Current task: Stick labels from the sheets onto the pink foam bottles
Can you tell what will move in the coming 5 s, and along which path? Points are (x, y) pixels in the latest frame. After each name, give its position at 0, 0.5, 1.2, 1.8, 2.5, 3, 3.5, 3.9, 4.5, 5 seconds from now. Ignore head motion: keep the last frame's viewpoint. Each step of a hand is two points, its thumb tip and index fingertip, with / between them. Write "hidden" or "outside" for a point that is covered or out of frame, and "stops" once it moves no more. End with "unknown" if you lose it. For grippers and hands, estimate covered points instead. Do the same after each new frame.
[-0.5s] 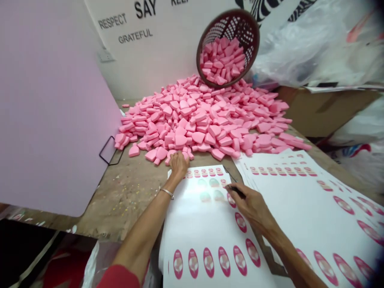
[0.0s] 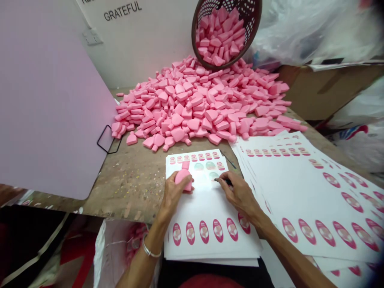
pink foam bottle: (184, 177) (192, 180) (193, 180) (188, 180) (191, 183) (189, 181) (172, 194) (146, 182) (144, 179) (144, 179)
pink foam bottle: (214, 138) (214, 138) (214, 138) (214, 138) (214, 138) (214, 138) (214, 138) (214, 138) (203, 179) (205, 178)
black tweezers: (223, 181) (211, 174) (212, 173) (215, 174) (209, 179) (208, 177) (220, 170) (219, 179) (216, 194) (223, 168)
pale green label sticker: (201, 178) (201, 178) (201, 178) (201, 176) (193, 184) (190, 183) (175, 195) (145, 184) (142, 180) (142, 180)
left hand: (191, 173)/(189, 174) (199, 176)/(197, 177) (198, 176)/(197, 176) (187, 173)/(192, 173) (178, 172)/(198, 173) (196, 181)/(196, 176) (170, 188)/(177, 189) (140, 176)/(139, 176) (206, 177)/(205, 175) (211, 171)/(210, 174)
right hand: (220, 179)/(221, 181) (210, 173)/(210, 174) (209, 173)/(210, 175) (209, 172)/(214, 173) (200, 179)/(198, 177) (201, 178)/(201, 173) (209, 171)/(210, 163) (213, 141)/(220, 139) (206, 194)/(207, 185) (221, 168)/(221, 169)

